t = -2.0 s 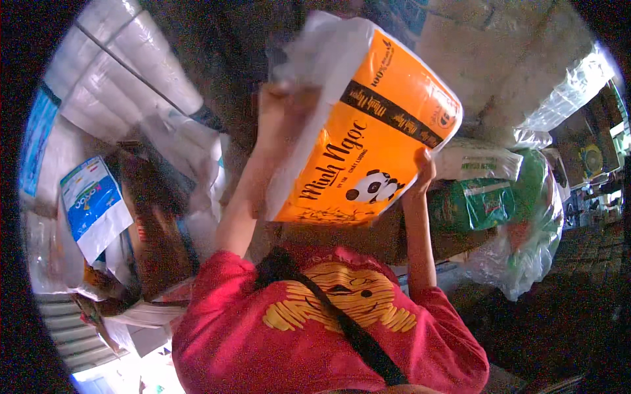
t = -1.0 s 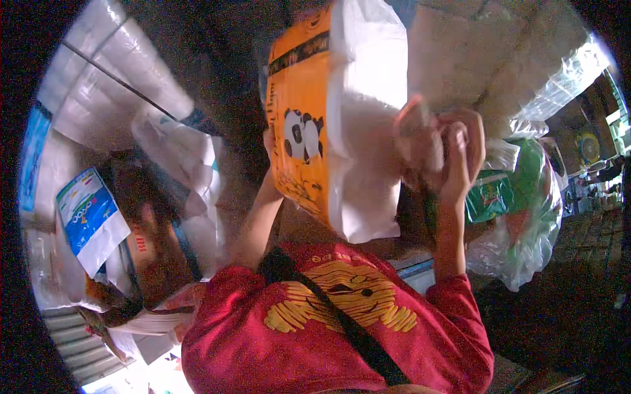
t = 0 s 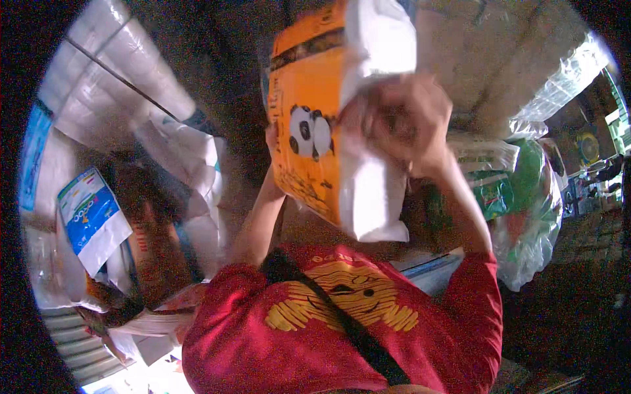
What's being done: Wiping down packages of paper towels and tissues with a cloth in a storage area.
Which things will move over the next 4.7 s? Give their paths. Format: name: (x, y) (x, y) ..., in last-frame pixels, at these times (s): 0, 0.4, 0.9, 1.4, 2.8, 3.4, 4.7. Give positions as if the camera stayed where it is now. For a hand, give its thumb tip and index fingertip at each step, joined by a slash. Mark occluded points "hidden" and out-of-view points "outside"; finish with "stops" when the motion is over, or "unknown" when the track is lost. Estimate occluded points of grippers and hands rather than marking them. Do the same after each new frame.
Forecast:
orange panda toilet paper pack: (337, 118) (328, 99) (348, 108) (312, 92) (338, 97) (355, 99) (358, 90)
brownish-pink wiping cloth: (380, 120) (396, 145) (450, 46) (401, 171) (398, 40) (426, 25) (351, 183)
left hand: (271, 114)/(292, 99) (275, 113)/(307, 93) (281, 141)/(297, 129) (246, 128)/(257, 114) (301, 134)/(280, 87) (325, 140)/(292, 86) (327, 134)/(286, 77)
right hand: (380, 115)/(390, 99) (407, 146)/(399, 125) (453, 55)/(467, 39) (408, 158)/(407, 130) (394, 39)/(405, 31) (411, 15)/(428, 7) (357, 190)/(349, 180)

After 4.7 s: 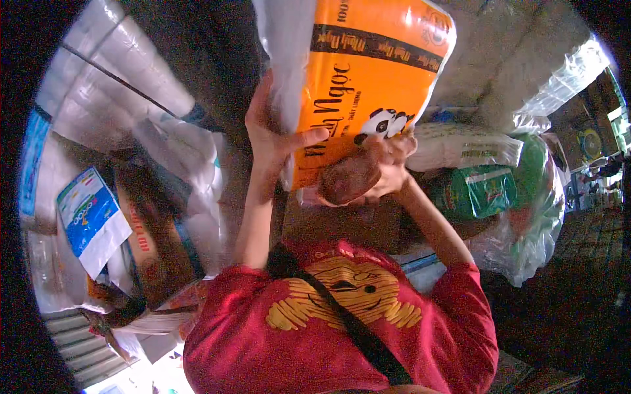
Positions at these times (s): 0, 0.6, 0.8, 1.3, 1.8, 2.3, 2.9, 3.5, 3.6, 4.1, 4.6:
orange panda toilet paper pack: (355, 84) (351, 83) (349, 84) (341, 80) (328, 81) (350, 103) (346, 101) (344, 93) (340, 94) (315, 74) (320, 64)
brownish-pink wiping cloth: (351, 177) (341, 149) (338, 179) (370, 102) (410, 145) (372, 57) (369, 69) (436, 34) (425, 39) (358, 137) (300, 163)
left hand: (325, 129)/(281, 72) (319, 120)/(281, 71) (320, 124)/(282, 69) (314, 118)/(277, 72) (298, 109)/(271, 75) (329, 132)/(293, 79) (317, 135)/(281, 81) (312, 138)/(273, 75) (309, 139)/(272, 76) (289, 118)/(247, 77) (300, 103)/(251, 71)
right hand: (358, 184)/(349, 175) (354, 164)/(346, 150) (357, 181)/(349, 163) (372, 136)/(363, 115) (409, 131)/(415, 122) (360, 58)/(393, 26) (373, 89)/(372, 64) (430, 37)/(449, 10) (423, 42)/(443, 16) (366, 126)/(374, 108) (312, 153)/(321, 132)

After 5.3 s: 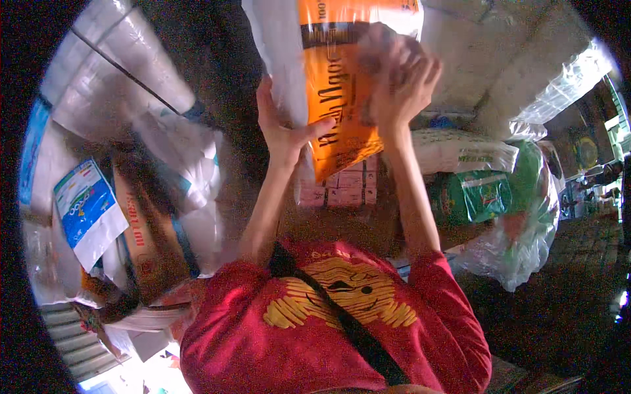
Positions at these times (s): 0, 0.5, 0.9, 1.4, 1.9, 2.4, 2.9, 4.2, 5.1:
orange panda toilet paper pack: (337, 79) (356, 101) (348, 109) (359, 130) (354, 140) (354, 135) (331, 150) (323, 132) (310, 140)
brownish-pink wiping cloth: (381, 59) (387, 35) (421, 70) (413, 108) (399, 104) (411, 114) (364, 140) (312, 169) (287, 160)
left hand: (331, 120)/(271, 75) (343, 145)/(307, 94) (322, 170)/(296, 121) (331, 178)/(325, 123) (316, 190)/(308, 138) (340, 177)/(312, 103) (300, 171)/(288, 113) (300, 119)/(283, 99) (266, 129)/(256, 118)
right hand: (387, 56)/(410, 47) (400, 32)/(418, 14) (428, 59)/(421, 55) (425, 92)/(431, 86) (408, 92)/(416, 84) (418, 104)/(425, 107) (374, 142)/(382, 113) (318, 172)/(322, 151) (296, 160)/(302, 140)

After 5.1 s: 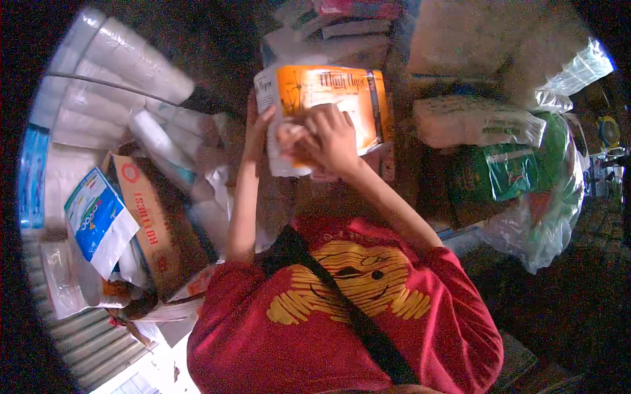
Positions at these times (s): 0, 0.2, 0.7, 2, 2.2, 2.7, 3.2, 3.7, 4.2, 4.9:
orange panda toilet paper pack: (320, 113) (310, 119) (323, 123) (329, 129) (329, 134) (320, 129) (335, 132) (326, 133) (305, 101) (319, 70)
brownish-pink wiping cloth: (296, 138) (349, 111) (279, 124) (402, 94) (364, 75) (393, 102) (311, 109) (413, 106) (439, 76) (388, 13)
left hand: (271, 106)/(261, 96) (262, 117)/(252, 102) (273, 127)/(252, 99) (290, 141)/(264, 89) (296, 142)/(272, 87) (287, 136)/(259, 94) (302, 142)/(267, 92) (288, 149)/(259, 106) (234, 147)/(209, 113) (209, 112)/(236, 81)
right hand: (305, 137)/(309, 115) (359, 104)/(365, 96) (291, 124)/(296, 96) (403, 80)/(407, 70) (359, 76)/(370, 64) (392, 100)/(401, 77) (323, 115)/(325, 96) (417, 103)/(427, 88) (470, 66)/(466, 56) outside

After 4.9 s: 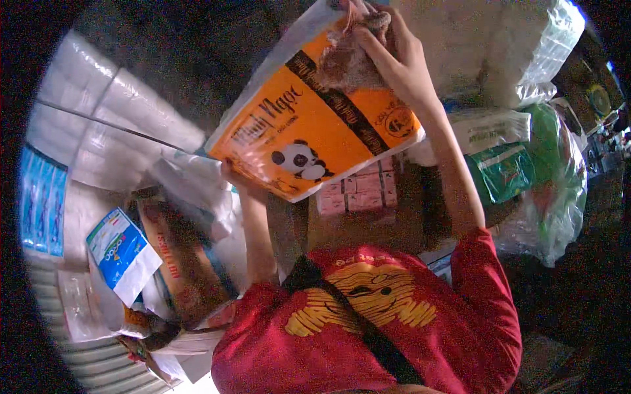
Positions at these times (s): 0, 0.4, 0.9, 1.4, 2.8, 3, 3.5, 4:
orange panda toilet paper pack: (311, 113) (304, 119) (318, 151) (336, 130) (336, 145) stops
brownish-pink wiping cloth: (353, 54) (384, 135) (398, 176) (397, 190) (302, 173) (300, 178) (269, 161) (216, 124)
white and green Green Ocean tissue pack: (478, 130) (478, 130) (478, 130) (478, 130) (464, 131) (461, 114) (484, 47) (311, 89)
left hand: (219, 160)/(241, 130) (233, 159)/(244, 137) (276, 166)/(244, 143) (287, 121)/(277, 120) (304, 187)/(297, 164) (304, 193)/(296, 169) (272, 173)/(263, 161) (243, 146)/(205, 122)
right hand: (361, 38)/(366, 10) (391, 149)/(389, 118) (406, 175)/(408, 152) (406, 188)/(403, 168) (427, 148)/(413, 130) (455, 124)/(457, 98) (523, 65)/(531, 60) (362, 123)/(397, 44)

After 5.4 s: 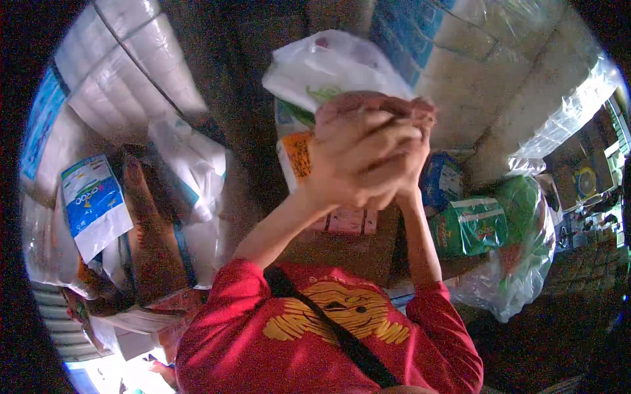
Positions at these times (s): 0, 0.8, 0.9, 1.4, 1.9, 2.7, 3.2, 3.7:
brownish-pink wiping cloth: (373, 110) (309, 71) (299, 70) (276, 63) (382, 61) (382, 97) (386, 92) (326, 63)
white and green Green Ocean tissue pack: (335, 74) (381, 100) (382, 100) (376, 99) (417, 123) (408, 145) (412, 150) (413, 123)
left hand: (397, 165)/(410, 157) (329, 116)/(340, 89) (305, 99)/(314, 67) (284, 63)/(270, 35) (372, 120)/(388, 114) (363, 119)/(383, 89) (376, 113)/(388, 85) (334, 98)/(333, 83)
right hand: (374, 144)/(398, 115) (370, 158)/(429, 111) (375, 158)/(432, 113) (393, 134)/(420, 107) (390, 147)/(408, 138) (392, 160)/(424, 150) (403, 159)/(451, 158) (426, 170)/(468, 135)

